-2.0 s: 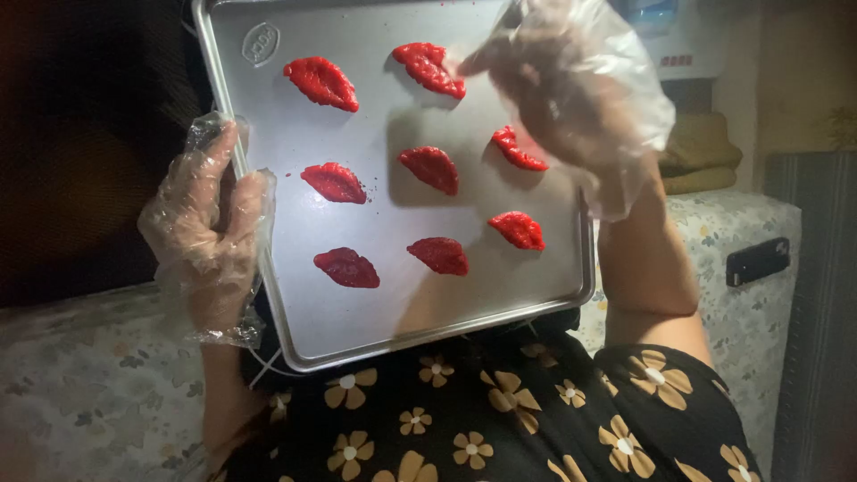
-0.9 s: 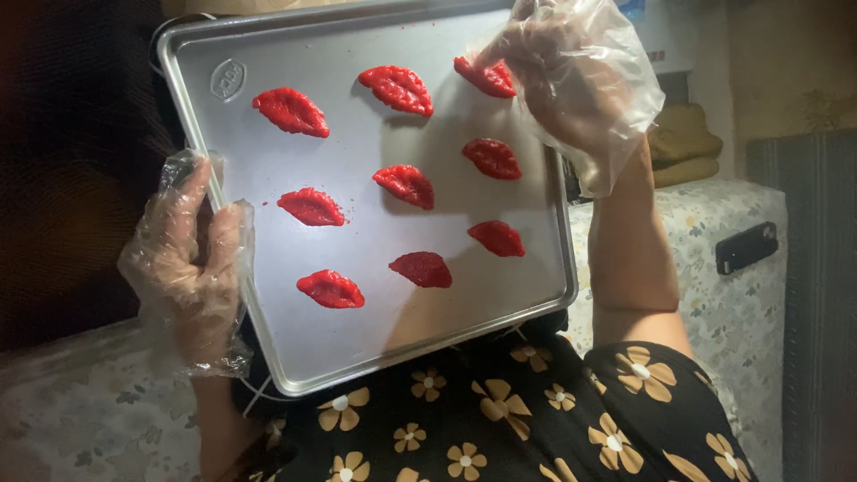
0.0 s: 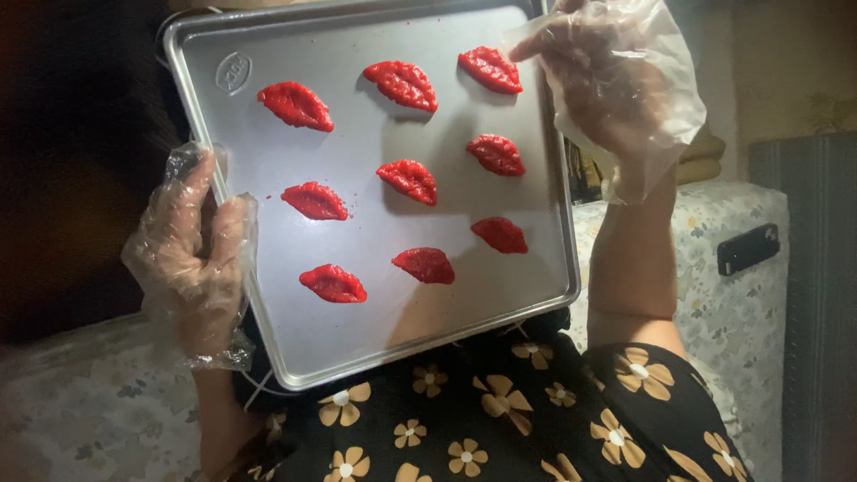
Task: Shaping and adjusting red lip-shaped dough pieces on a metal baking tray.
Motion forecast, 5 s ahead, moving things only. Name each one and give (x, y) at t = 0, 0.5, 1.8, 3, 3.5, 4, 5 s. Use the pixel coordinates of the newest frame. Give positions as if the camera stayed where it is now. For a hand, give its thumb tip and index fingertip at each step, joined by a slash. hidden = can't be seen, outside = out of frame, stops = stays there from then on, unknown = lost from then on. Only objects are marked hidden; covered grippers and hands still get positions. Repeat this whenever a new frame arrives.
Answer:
right hand: (608, 29)/(576, 11) (567, 49)/(553, 30) (412, 175)/(427, 195) (441, 179)/(424, 188) (471, 186)/(456, 185) (529, 232)/(501, 236) (540, 236)/(509, 238)

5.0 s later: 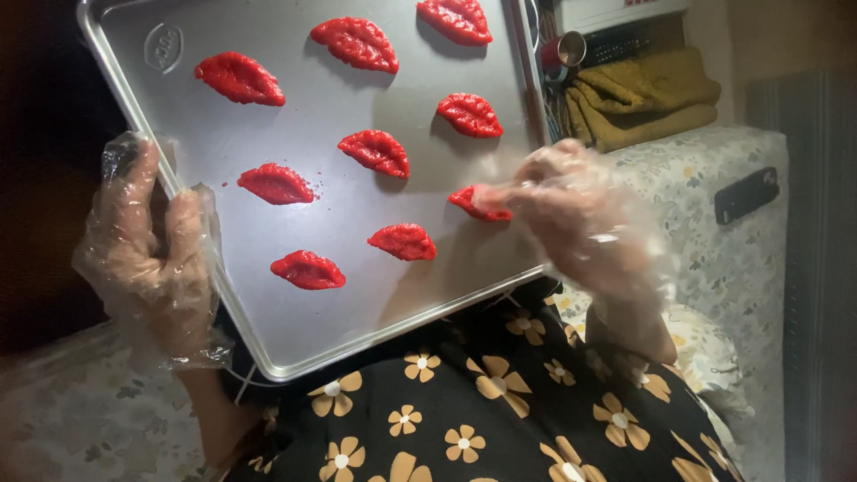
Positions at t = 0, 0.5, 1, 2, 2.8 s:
right hand: (519, 200)/(485, 205) (527, 204)/(487, 207) (558, 191)/(512, 203) (456, 230)/(382, 224) (442, 248)/(399, 253)

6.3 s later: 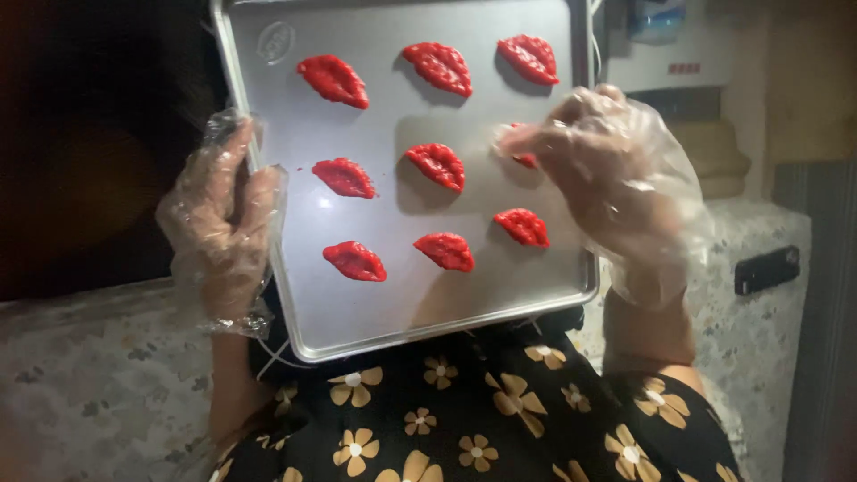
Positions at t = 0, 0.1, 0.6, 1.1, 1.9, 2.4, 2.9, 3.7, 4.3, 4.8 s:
right hand: (527, 140)/(507, 148) (495, 125)/(465, 120) (315, 91)/(320, 54) (299, 43)/(298, 50) (364, 38)/(324, 71) (374, 25)/(315, 62) (363, 19)/(334, 58) (387, 26)/(343, 69) (388, 42)/(336, 78) (335, 33)/(306, 83)

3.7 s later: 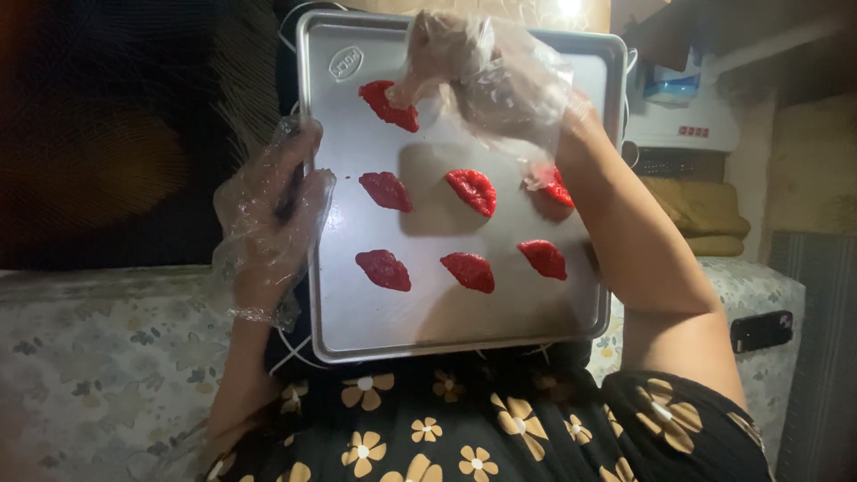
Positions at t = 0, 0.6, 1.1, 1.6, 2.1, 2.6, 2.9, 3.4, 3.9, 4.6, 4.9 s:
right hand: (450, 62)/(406, 94) (451, 76)/(400, 101) (404, 62)/(371, 102) (433, 70)/(385, 105) (461, 73)/(394, 115) (457, 71)/(402, 115) (407, 93)/(420, 84) (387, 88)/(395, 95) (400, 91)/(393, 97) (412, 97)/(396, 108) (421, 79)/(411, 87)

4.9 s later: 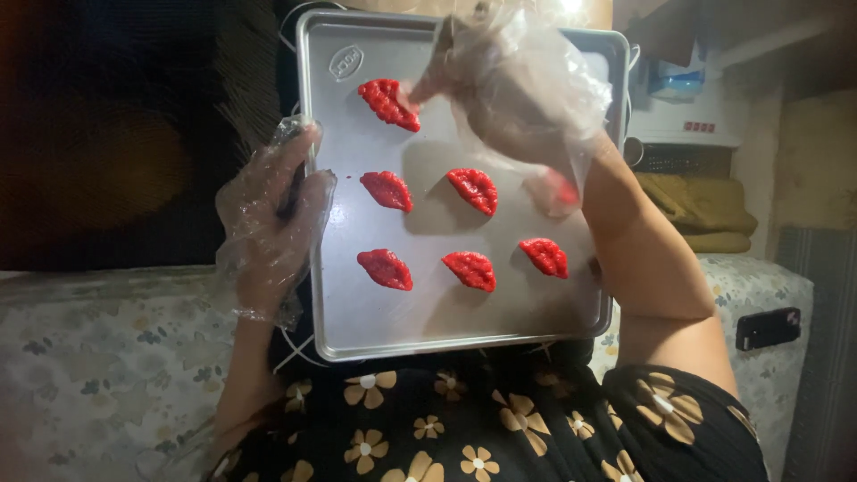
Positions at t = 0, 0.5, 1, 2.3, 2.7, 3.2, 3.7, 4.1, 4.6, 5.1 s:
right hand: (420, 79)/(410, 88) (448, 93)/(410, 117) (416, 163)/(379, 192) (406, 166)/(395, 174) (402, 189)/(428, 205) (403, 194)/(416, 192) (425, 177)/(408, 192) (443, 180)/(409, 205) (377, 200)/(375, 172) (376, 152)/(362, 144)

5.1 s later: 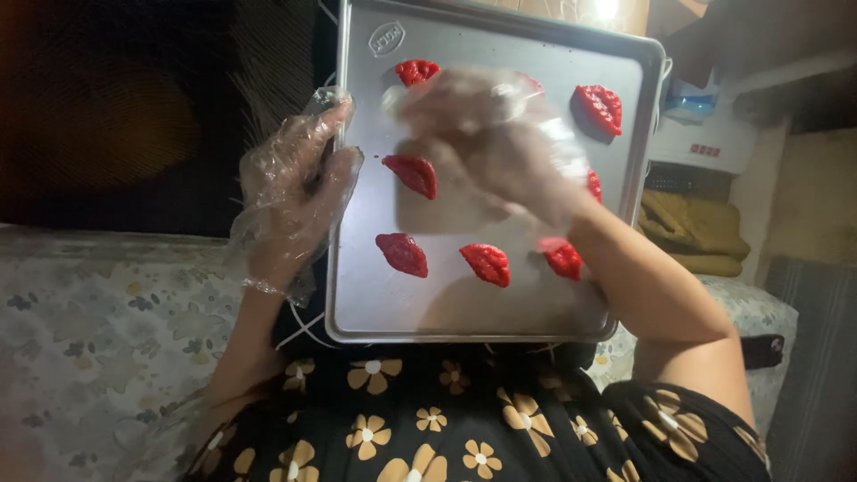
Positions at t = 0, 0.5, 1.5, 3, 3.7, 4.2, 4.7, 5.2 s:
right hand: (412, 130)/(398, 120) (420, 189)/(431, 165) (439, 151)/(401, 176) (406, 173)/(421, 192) (419, 183)/(411, 183) (457, 167)/(419, 171) (420, 184)/(429, 189) (426, 139)/(416, 163)

